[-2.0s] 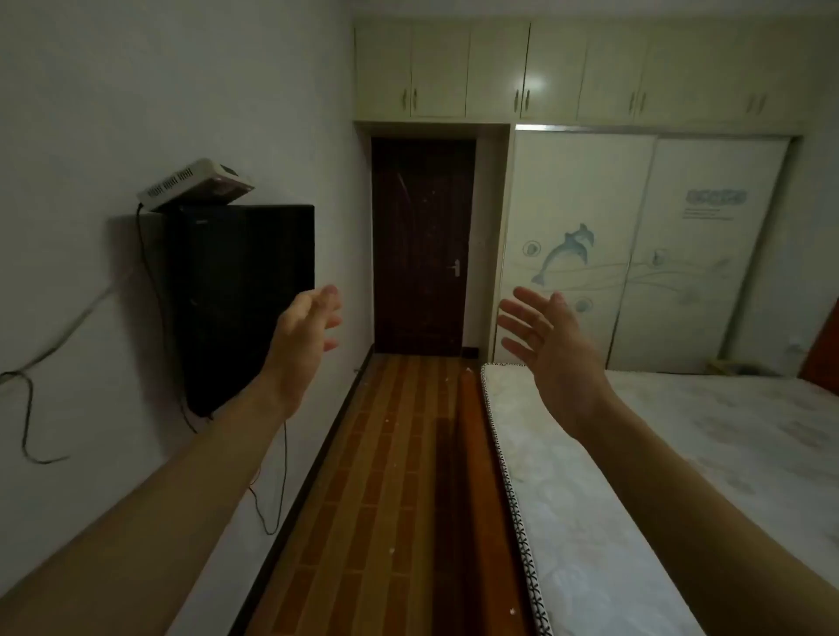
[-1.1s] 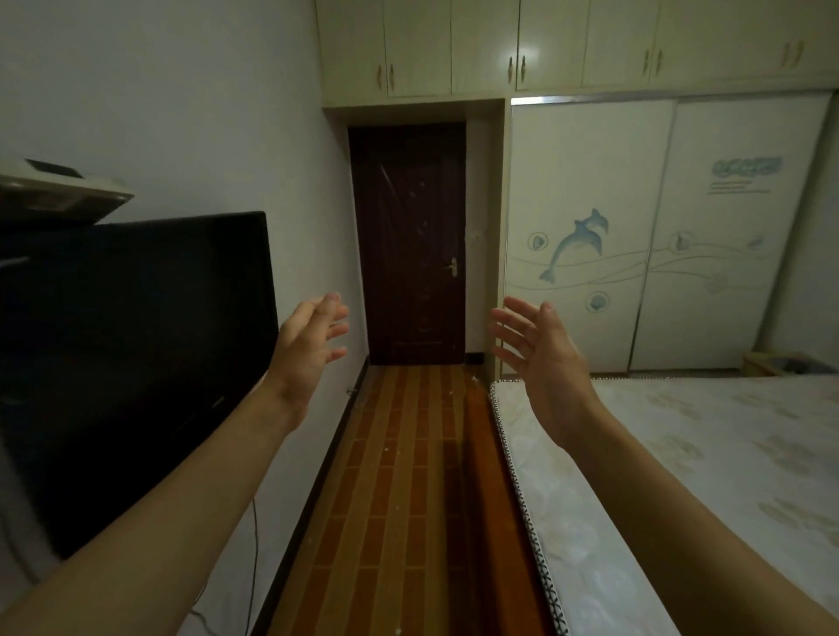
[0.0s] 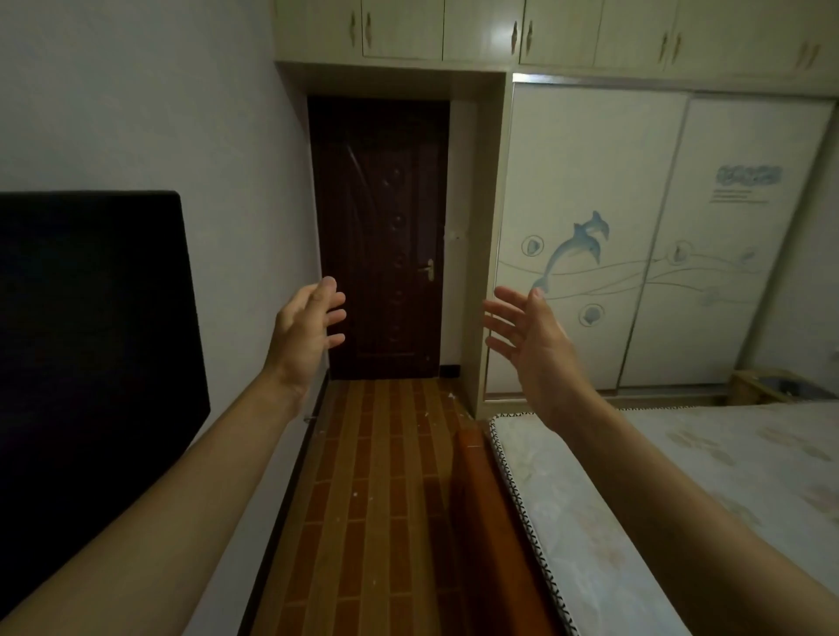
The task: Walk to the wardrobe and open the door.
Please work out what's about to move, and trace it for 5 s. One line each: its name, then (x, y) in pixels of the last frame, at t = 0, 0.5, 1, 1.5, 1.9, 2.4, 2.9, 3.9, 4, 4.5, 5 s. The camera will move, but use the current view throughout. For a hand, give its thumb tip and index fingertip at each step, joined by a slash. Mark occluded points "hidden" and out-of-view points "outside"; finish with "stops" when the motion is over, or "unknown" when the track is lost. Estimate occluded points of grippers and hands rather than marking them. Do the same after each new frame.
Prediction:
left hand: (326, 279)/(333, 280) (353, 261)/(355, 265) (367, 240)/(370, 247) (351, 235)/(356, 241) (362, 237)/(367, 241) (397, 224)/(401, 228) (424, 225)/(430, 228) (494, 220)/(500, 223) (503, 218)/(510, 222) (547, 217)/(553, 221) (583, 212)/(592, 215)
right hand: (535, 290)/(492, 291) (477, 265)/(454, 267) (457, 244)/(444, 247) (424, 235)/(413, 238) (423, 237)/(415, 240) (447, 227)/(441, 229) (465, 227)/(462, 229) (524, 223)/(524, 224) (534, 221)/(534, 221) (573, 221)/(575, 223) (608, 215)/(609, 217)

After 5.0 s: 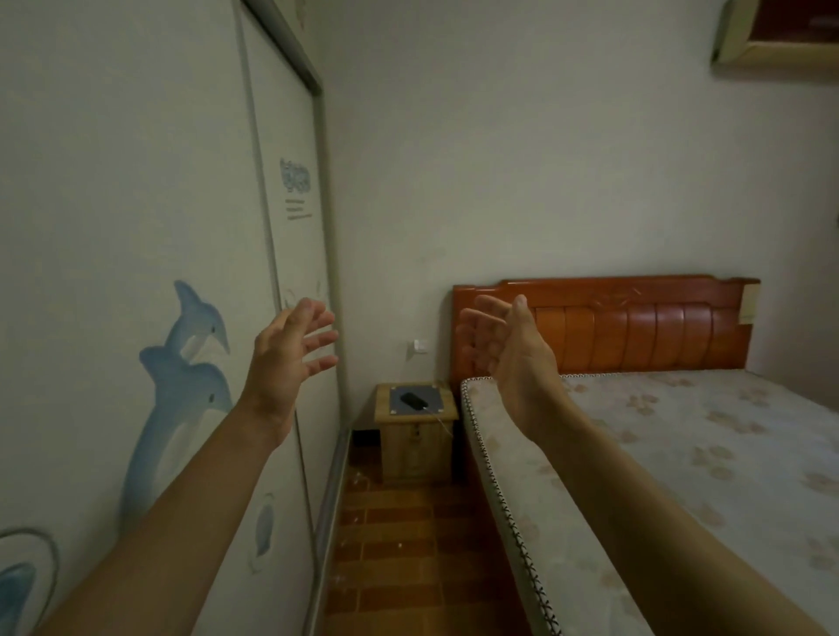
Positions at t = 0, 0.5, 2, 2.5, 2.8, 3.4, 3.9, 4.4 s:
white sliding wardrobe door with printed text: (299, 262) (299, 262) (299, 262) (299, 262) (299, 262) (299, 262) (299, 262) (275, 247)
left hand: (303, 302)/(326, 306) (351, 288)/(362, 293) (371, 250)/(375, 255) (376, 242)/(379, 246) (365, 248)/(367, 252) (335, 247)/(337, 249) (341, 244)/(333, 241) (328, 259)/(324, 252)
right hand: (516, 299)/(473, 301) (481, 285)/(456, 287) (434, 249)/(422, 252) (427, 242)/(415, 243) (411, 245)/(400, 248) (364, 242)/(357, 244) (340, 244)/(337, 242) (326, 249)/(326, 247)

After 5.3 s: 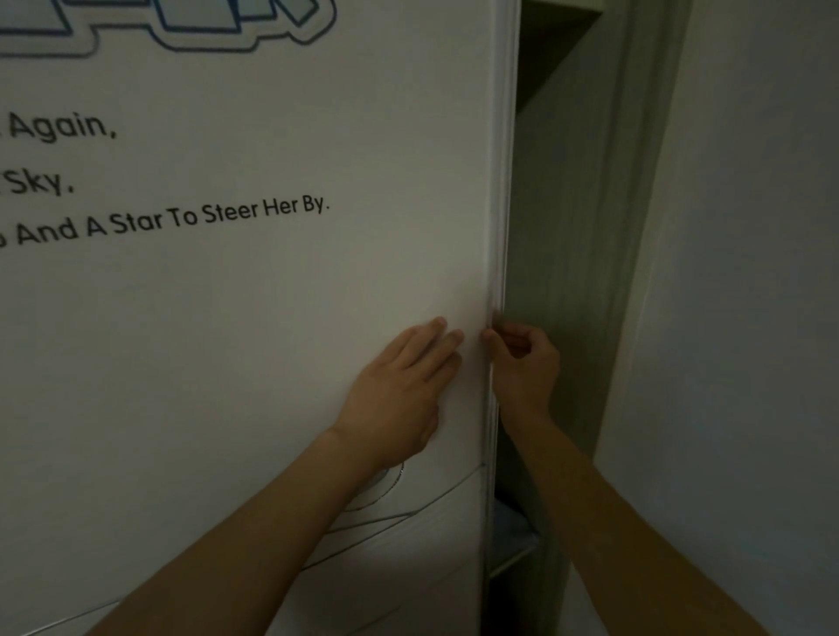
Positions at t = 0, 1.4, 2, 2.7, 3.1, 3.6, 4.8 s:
white sliding wardrobe door with printed text: (256, 315) outside outside outside outside outside outside
left hand: (431, 408)/(447, 355) (113, 459)/(119, 361) outside outside outside outside outside
right hand: (488, 331)/(500, 325) (181, 428)/(176, 432) outside outside outside outside outside

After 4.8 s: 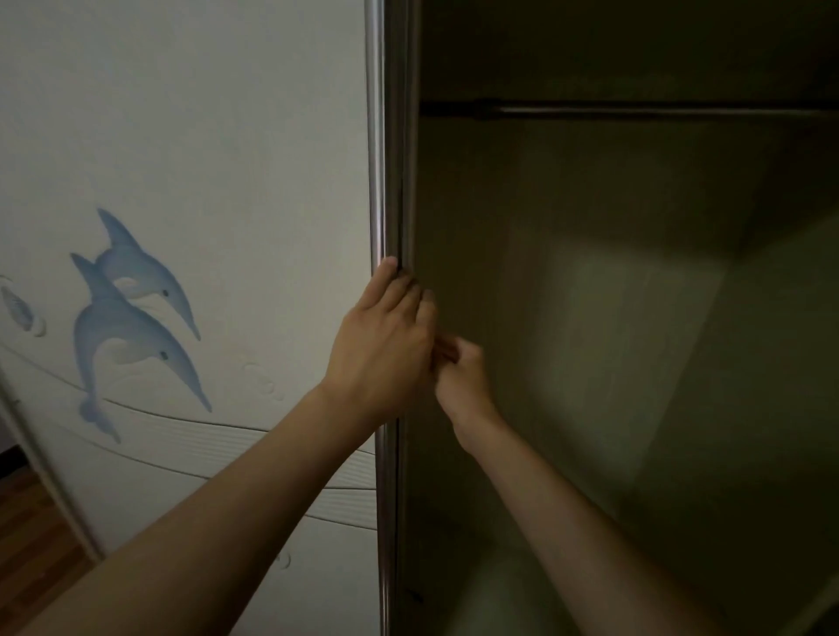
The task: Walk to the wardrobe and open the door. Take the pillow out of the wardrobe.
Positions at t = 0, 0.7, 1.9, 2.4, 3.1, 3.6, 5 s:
white sliding wardrobe door with printed text: (408, 236) (407, 281) hidden hidden hidden hidden hidden
left hand: (432, 342)/(421, 299) (497, 370)/(490, 331) outside outside outside/(818, 609) (805, 619)/(794, 604) outside
right hand: (423, 345)/(411, 335) (501, 363)/(491, 344) outside outside outside outside outside

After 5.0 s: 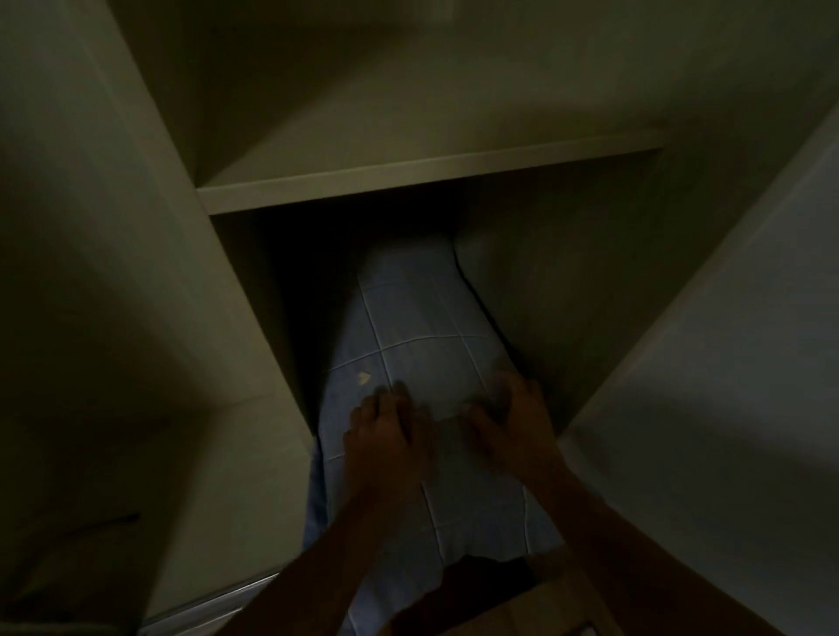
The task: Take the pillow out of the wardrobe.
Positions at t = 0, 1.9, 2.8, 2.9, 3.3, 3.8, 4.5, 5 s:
blue-grey checked pillow: (426, 407) (462, 501) outside outside hidden hidden hidden hidden
left hand: (415, 412)/(402, 403) (345, 437)/(331, 433) outside/(118, 605) outside unknown
right hand: (466, 408)/(496, 374) (574, 419)/(559, 447) outside unknown

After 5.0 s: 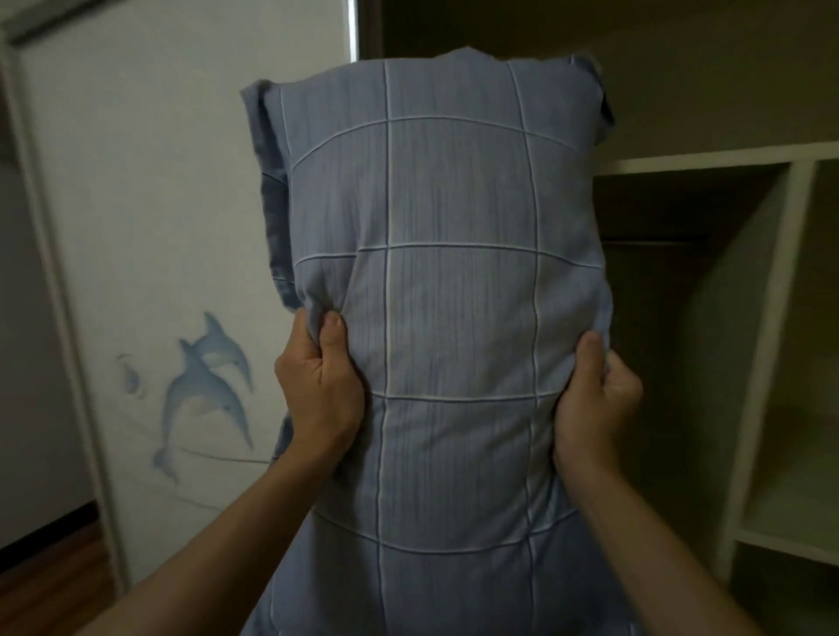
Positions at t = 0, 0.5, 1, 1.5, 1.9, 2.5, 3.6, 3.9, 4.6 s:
blue-grey checked pillow: (446, 354) (179, 336) (4, 365) outside outside outside outside outside outside
left hand: (329, 313)/(347, 313) outside/(35, 324) outside outside outside outside outside outside outside
right hand: (593, 336)/(575, 383) (318, 320)/(302, 354) (165, 333)/(155, 369) (102, 322)/(90, 349) outside outside outside outside outside

